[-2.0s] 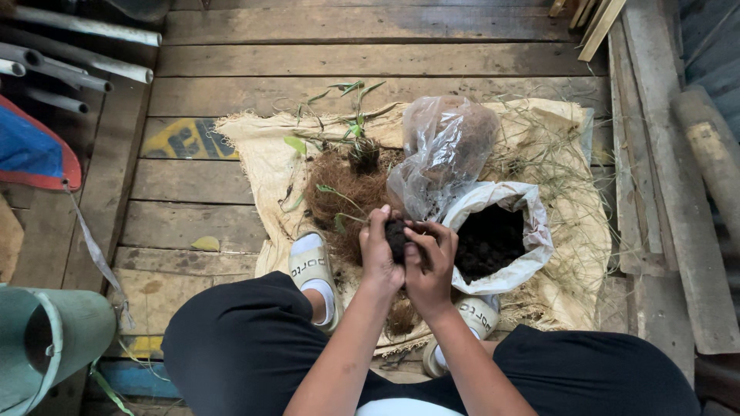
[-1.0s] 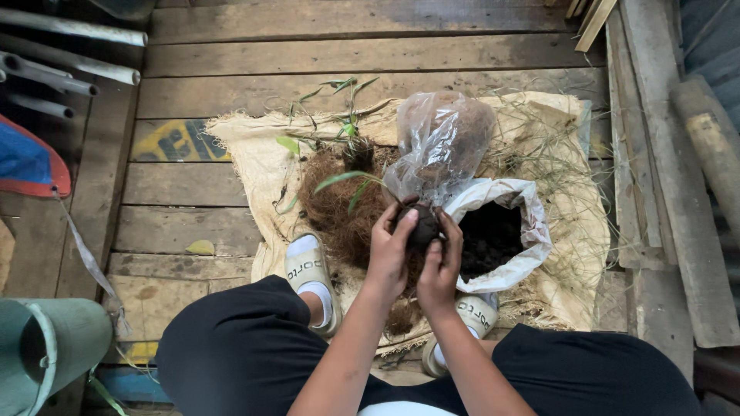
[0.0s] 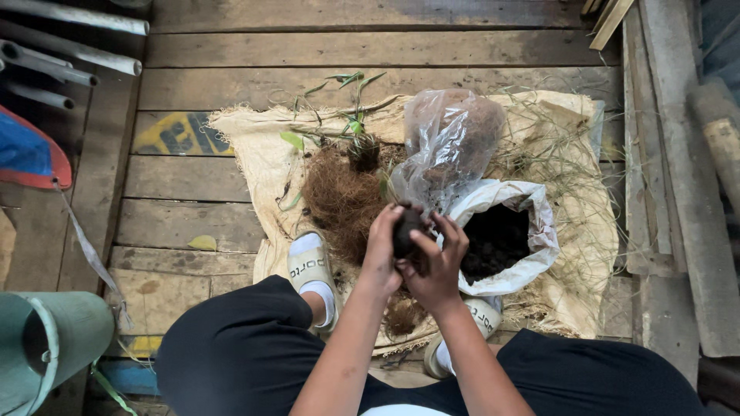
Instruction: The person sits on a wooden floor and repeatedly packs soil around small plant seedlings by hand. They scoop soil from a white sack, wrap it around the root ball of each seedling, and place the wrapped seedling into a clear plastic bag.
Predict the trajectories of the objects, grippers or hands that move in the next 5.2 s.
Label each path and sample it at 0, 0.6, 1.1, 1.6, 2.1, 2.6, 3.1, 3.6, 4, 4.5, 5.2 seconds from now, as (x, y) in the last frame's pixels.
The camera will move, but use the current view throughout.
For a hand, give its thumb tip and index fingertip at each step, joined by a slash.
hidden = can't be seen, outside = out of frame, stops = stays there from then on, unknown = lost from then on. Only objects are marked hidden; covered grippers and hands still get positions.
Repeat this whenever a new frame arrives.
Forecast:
seedling with soil ball: (407, 232) (404, 237) (415, 221) (396, 231) (400, 233) (401, 229) (404, 231) (408, 233) (411, 232) (408, 232) (397, 249)
left hand: (398, 209)/(408, 207) (386, 201)/(400, 215) (423, 215)/(418, 200) (354, 198)/(390, 201) (367, 200)/(392, 211) (371, 201)/(397, 207) (375, 202)/(404, 211) (383, 203)/(406, 213) (383, 200)/(409, 208) (378, 199)/(407, 208) (370, 213)/(394, 227)
right hand: (399, 253)/(418, 232) (399, 256)/(417, 239) (432, 244)/(441, 218) (417, 276)/(421, 224) (423, 274)/(415, 231) (488, 222)/(492, 220) (443, 262)/(466, 229) (450, 250)/(468, 233) (453, 250)/(476, 226) (490, 220)/(493, 220) (497, 227)/(493, 225)

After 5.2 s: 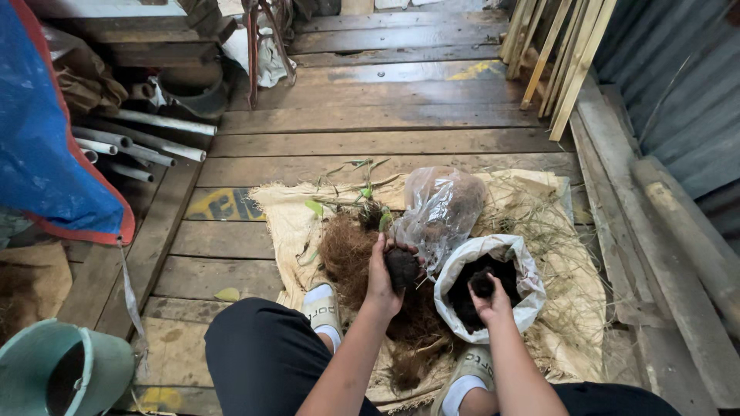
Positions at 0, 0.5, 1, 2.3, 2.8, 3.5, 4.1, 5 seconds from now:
handful of dark soil: (482, 284) (481, 290) (490, 278) (492, 283) (496, 289) (490, 274) (467, 240) hidden
right hand: (490, 267)/(487, 266) (490, 271)/(486, 274) (488, 263)/(490, 264) (508, 263)/(492, 272) (515, 275)/(496, 282) (505, 260)/(497, 262) (465, 243)/(470, 233) (393, 287)/(393, 255)

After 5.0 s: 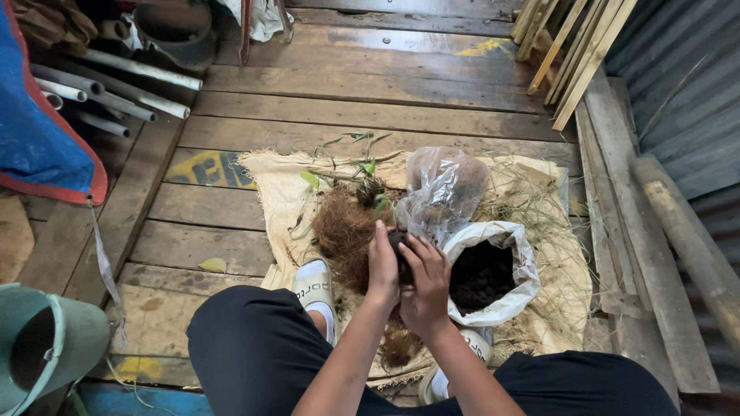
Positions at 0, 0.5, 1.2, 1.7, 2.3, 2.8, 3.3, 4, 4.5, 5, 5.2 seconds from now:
seedling with soil ball: (401, 250) (405, 252) (421, 254) (434, 250) (424, 249) (431, 257) (435, 254) (441, 261) (447, 257) (442, 254) (441, 254)
left hand: (376, 225)/(403, 236) (379, 231)/(414, 242) (390, 223)/(421, 231) (413, 228)/(432, 232) (403, 237)/(428, 238) (424, 246)/(431, 246) (450, 262)/(434, 243) (452, 261)/(437, 248) (458, 265)/(432, 231) (442, 256)/(428, 232) (442, 255)/(427, 231)
right hand: (405, 279)/(404, 244) (403, 289)/(408, 243) (449, 252)/(441, 226) (457, 247)/(437, 234) (440, 263)/(432, 232) (444, 259)/(436, 242) (470, 257)/(446, 236) (466, 262)/(449, 243) (473, 252)/(446, 238) (468, 255)/(446, 238) (463, 248)/(446, 238)

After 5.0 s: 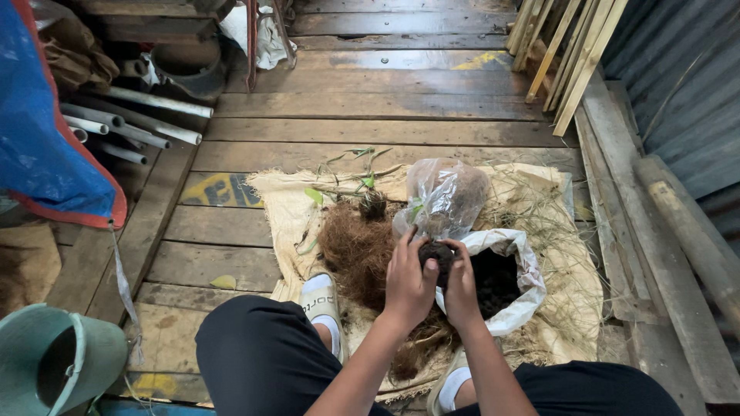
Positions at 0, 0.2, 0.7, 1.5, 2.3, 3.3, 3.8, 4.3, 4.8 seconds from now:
seedling with soil ball: (437, 259) (436, 259) (438, 257) (421, 255) (413, 263) (411, 265) (425, 270) (435, 267) (404, 270)
left hand: (434, 260)/(423, 238) (434, 259)/(422, 237) (439, 258)/(425, 237) (395, 244)/(424, 246) (376, 247)/(415, 244) (352, 250)/(367, 232) (367, 243)/(394, 230) (375, 246)/(398, 236) (366, 246)/(396, 244)
right hand: (463, 259)/(441, 243) (457, 252)/(442, 243) (463, 252)/(443, 243) (413, 261)/(435, 238) (434, 256)/(438, 227) (416, 266)/(418, 245) (443, 254)/(428, 245) (424, 261)/(428, 253) (426, 270)/(414, 248)

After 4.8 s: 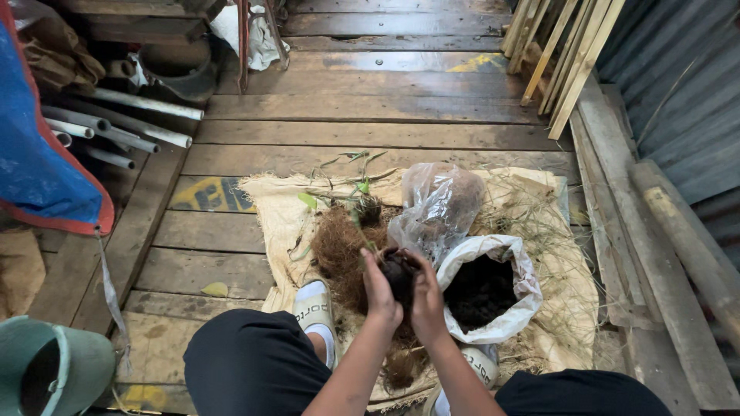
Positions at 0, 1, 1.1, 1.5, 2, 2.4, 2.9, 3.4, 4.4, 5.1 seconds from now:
seedling with soil ball: (398, 275) (416, 288) (419, 288) (407, 282) (436, 273) (412, 267) (410, 268) (415, 273) (430, 258) (421, 272)
left hand: (359, 251)/(389, 248) (374, 264)/(418, 274) (381, 268)/(424, 263) (358, 261)/(391, 232) (388, 240)/(415, 241) (382, 240)/(411, 235) (382, 246)/(411, 250) (405, 259)/(414, 259) (409, 256)/(418, 242) (381, 248)/(411, 231)
right hand: (421, 277)/(408, 253) (451, 275)/(436, 245) (452, 270)/(437, 239) (397, 282)/(403, 257) (416, 270)/(421, 264) (445, 264)/(421, 241) (437, 256)/(434, 236) (426, 268)/(435, 239) (438, 250)/(434, 244) (428, 264)/(424, 256)

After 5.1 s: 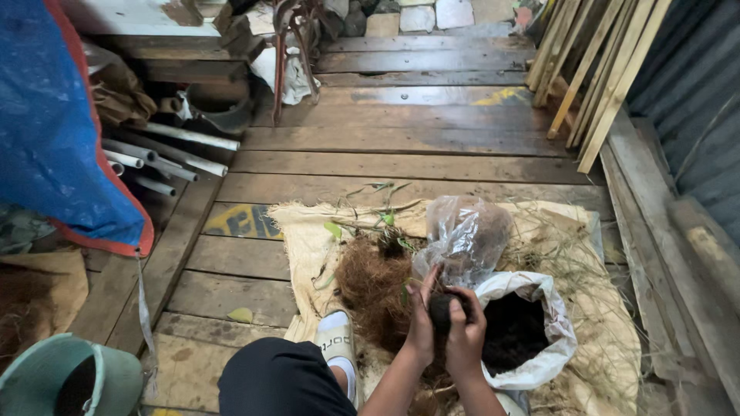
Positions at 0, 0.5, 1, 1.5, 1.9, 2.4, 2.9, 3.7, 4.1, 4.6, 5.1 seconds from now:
seedling with soil ball: (446, 310) (437, 321) (441, 328) (437, 331) (445, 287) (451, 216) (470, 215) (443, 215) (445, 222) (435, 236) (445, 234)
left hand: (407, 284)/(436, 267) (409, 297)/(434, 272) (461, 329)/(458, 311) (440, 310)/(437, 293) (419, 292)/(442, 236) (417, 201)/(441, 166) (406, 192)/(432, 183) (412, 188)/(447, 177) (428, 209)/(433, 195) (416, 211)/(437, 213) (429, 222)/(438, 216)
right hand: (454, 303)/(449, 293) (462, 311)/(457, 282) (471, 338)/(475, 289) (481, 340)/(491, 279) (464, 279)/(450, 224) (437, 217)/(442, 195) (464, 207)/(464, 194) (466, 197)/(468, 152) (486, 176)/(476, 164) (427, 270)/(442, 215) (442, 251)/(458, 213)

